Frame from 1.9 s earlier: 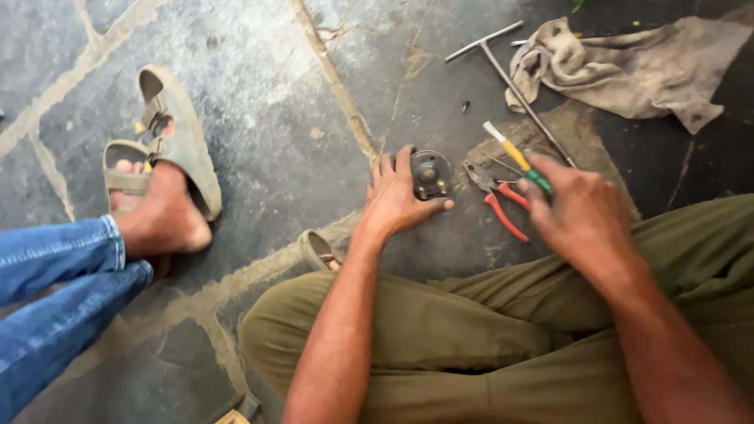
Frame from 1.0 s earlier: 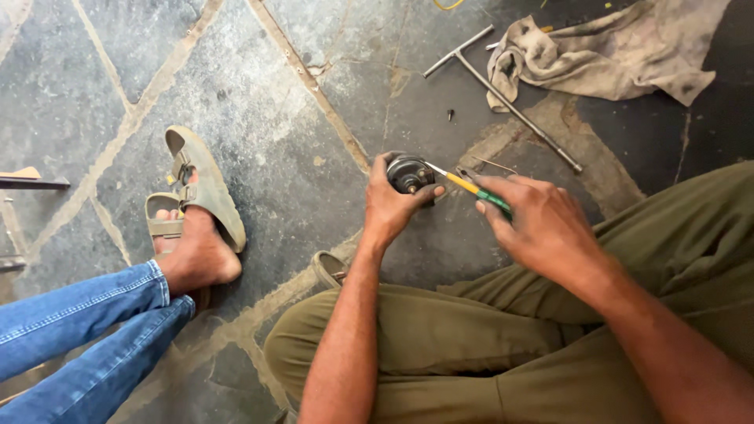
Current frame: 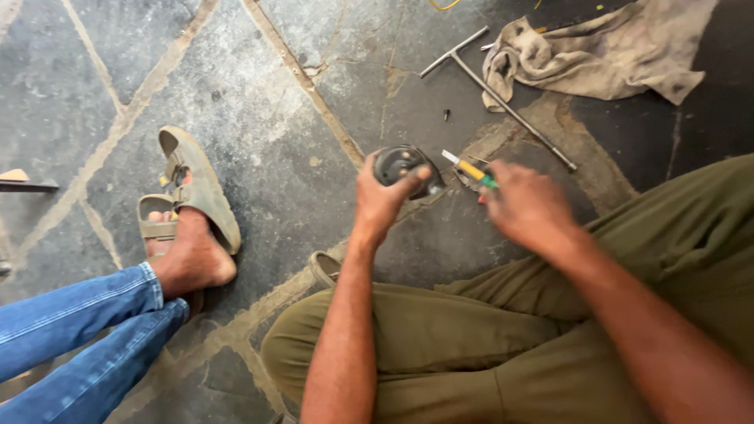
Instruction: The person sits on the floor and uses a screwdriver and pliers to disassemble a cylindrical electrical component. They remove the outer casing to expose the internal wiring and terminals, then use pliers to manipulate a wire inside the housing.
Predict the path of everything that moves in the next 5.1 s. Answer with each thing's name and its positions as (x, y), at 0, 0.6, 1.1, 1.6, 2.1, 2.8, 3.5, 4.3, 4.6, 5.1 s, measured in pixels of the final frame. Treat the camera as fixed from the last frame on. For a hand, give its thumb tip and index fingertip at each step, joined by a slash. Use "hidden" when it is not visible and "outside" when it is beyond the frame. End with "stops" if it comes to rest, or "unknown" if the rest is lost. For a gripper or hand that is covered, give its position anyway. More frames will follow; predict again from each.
round black electrical horn: (404, 168) (392, 155) (381, 155) (392, 162) (398, 157) (400, 153) (408, 156) (399, 161) (399, 161) (406, 168)
green and yellow screwdriver: (482, 178) (444, 234) (444, 234) (444, 234) (444, 234) (444, 234) (444, 234) (444, 234) (444, 234) (486, 196)
red-handled pliers: (478, 180) (475, 199) (434, 215) (426, 228) (421, 227) (404, 234) (408, 238) (479, 199) (460, 214) (460, 214)
left hand: (426, 173)/(400, 152) (421, 176)/(377, 135) (405, 184)/(365, 127) (413, 199)/(381, 133) (423, 188)/(383, 124) (414, 178)/(384, 130) (422, 185)/(393, 132) (415, 171)/(372, 147) (417, 174)/(376, 144) (427, 186)/(384, 147)
right hand: (483, 192)/(494, 179) (483, 204)/(499, 184) (460, 231)/(447, 218) (459, 221)/(442, 229) (456, 214)/(455, 229) (450, 224)/(434, 227) (455, 217)/(448, 228) (505, 191)/(520, 182) (474, 223)/(480, 210) (495, 208)/(505, 193)

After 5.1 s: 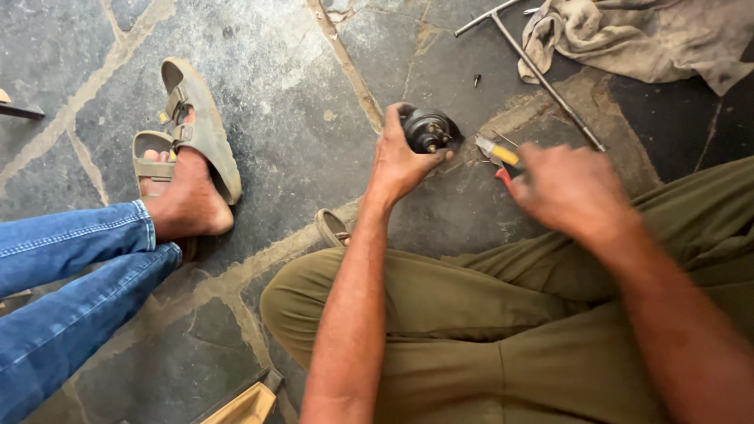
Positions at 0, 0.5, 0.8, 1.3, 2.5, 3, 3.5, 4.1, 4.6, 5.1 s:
round black electrical horn: (430, 132) (434, 138) (436, 141) (445, 138) (447, 138) (436, 124) (446, 122) (453, 124) (441, 104) (445, 105)
green and yellow screwdriver: (518, 163) (508, 153) (510, 161) (500, 167) (488, 182) (529, 153) (505, 163) (494, 171) (535, 120) (501, 148)
left hand: (449, 152)/(409, 108) (447, 161)/(427, 118) (448, 162)/(435, 117) (465, 151)/(433, 112) (469, 144)/(432, 113) (478, 140)/(420, 100) (477, 136)/(432, 102) (479, 126)/(439, 104) (482, 111)/(416, 87) (479, 118)/(428, 81)
right hand: (518, 181)/(528, 168) (507, 167)/(506, 141) (508, 166)/(498, 149) (499, 171)/(492, 152) (494, 176)/(490, 154) (526, 154)/(517, 124) (507, 165)/(494, 140) (509, 144)/(510, 117) (537, 126)/(535, 86) (508, 151)/(501, 124)

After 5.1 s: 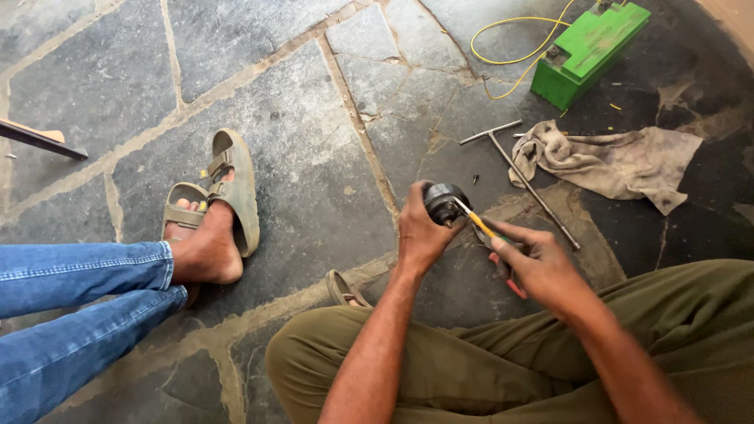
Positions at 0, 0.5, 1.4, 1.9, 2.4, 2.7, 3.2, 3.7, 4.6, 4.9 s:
round black electrical horn: (444, 204) (445, 208) (464, 213) (446, 202) (449, 207) (483, 232) (445, 199) (450, 204) (449, 216) (447, 213)
green and yellow screwdriver: (490, 234) (496, 233) (535, 177) (490, 232) (497, 239) (560, 176) (493, 231) (498, 233) (490, 242) (482, 246)
left hand: (469, 217)/(433, 185) (467, 220)/(439, 183) (490, 221)/(452, 193) (470, 213)/(435, 183) (475, 217)/(438, 185) (514, 245)/(469, 198) (474, 215)/(433, 179) (475, 224)/(438, 182) (461, 226)/(446, 195) (463, 224)/(445, 192)
right hand: (492, 243)/(486, 223) (500, 236)/(486, 222) (532, 183)/(536, 160) (497, 244)/(491, 227) (502, 243)/(491, 229) (558, 180)/(565, 163) (495, 239)/(490, 216) (504, 235)/(489, 221) (495, 242)/(488, 229) (485, 247)/(482, 233)

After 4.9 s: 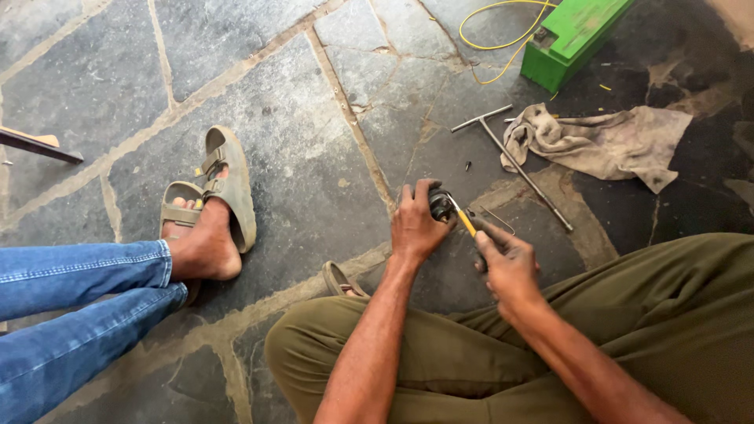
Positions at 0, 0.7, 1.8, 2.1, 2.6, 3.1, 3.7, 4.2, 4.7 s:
round black electrical horn: (439, 204) (429, 190) (436, 200) (440, 201) (441, 202) (438, 193) (430, 200) (432, 191) (432, 189)
green and yellow screwdriver: (475, 234) (483, 213) (479, 226) (476, 234) (485, 230) (502, 218) (480, 229) (486, 224) (487, 221)
left hand: (455, 214)/(436, 183) (457, 198)/(408, 164) (460, 209)/(425, 184) (459, 210)/(427, 182) (458, 224)/(424, 184) (435, 184)/(426, 185) (403, 174)/(429, 182) (440, 188)/(426, 173) (456, 199)/(435, 175)
right hand: (477, 236)/(475, 221) (483, 222)/(477, 201) (478, 228)/(477, 207) (477, 237)/(477, 222) (482, 235)/(478, 219) (502, 223)/(502, 205) (477, 235)/(480, 212) (484, 230)/(482, 209) (489, 226)/(480, 206)

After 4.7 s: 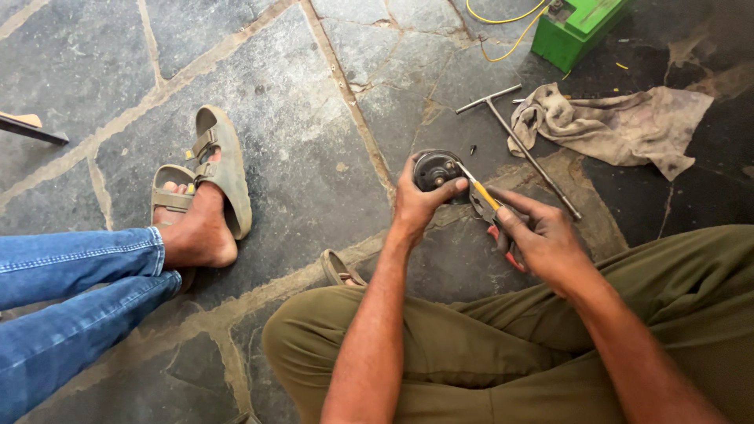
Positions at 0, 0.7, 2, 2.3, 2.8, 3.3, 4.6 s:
round black electrical horn: (438, 173) (447, 176) (441, 173) (438, 172) (439, 173) (441, 174) (418, 175)
green and yellow screwdriver: (497, 208) (501, 210) (533, 192) (501, 209) (498, 212) (496, 214) (522, 197)
left hand: (464, 184)/(441, 157) (476, 191)/(445, 145) (472, 182)/(430, 139) (473, 185)/(436, 147) (475, 190)/(436, 148) (475, 184)/(437, 148) (420, 155)/(408, 154)
right hand: (500, 214)/(490, 192) (510, 205)/(490, 206) (537, 195)/(526, 184) (505, 213)/(491, 200) (505, 211)/(490, 219) (505, 210)/(488, 216) (527, 201)/(511, 193)

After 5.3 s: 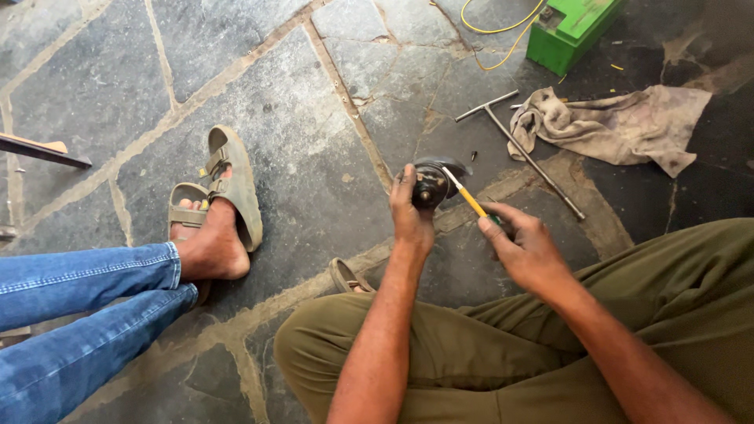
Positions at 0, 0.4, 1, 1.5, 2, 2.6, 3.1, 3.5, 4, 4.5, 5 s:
round black electrical horn: (432, 184) (443, 177) (450, 189) (455, 192) (453, 193) (441, 186) (438, 179) (441, 187) stops
green and yellow screwdriver: (484, 217) (492, 209) (497, 213) (508, 213) (495, 219) (519, 189) (490, 213) (492, 217) (538, 166) (495, 216) (489, 218)
left hand: (407, 169)/(416, 167) (465, 193)/(434, 162) (469, 207)/(442, 164) (478, 209)/(451, 168) (472, 201)/(450, 167) (463, 188)/(428, 162) (458, 190)/(425, 155) (457, 196)/(432, 160) (458, 191)/(421, 165) (459, 194)/(425, 158) (462, 188)/(424, 161)
right hand: (481, 224)/(482, 209) (497, 215)/(488, 208) (500, 217)/(488, 221) (512, 219)/(500, 214) (500, 219)/(491, 229) (515, 192)/(518, 170) (493, 216)/(478, 199) (499, 215)/(490, 202) (538, 173)/(539, 151) (503, 220)/(488, 203) (489, 212)/(491, 195)

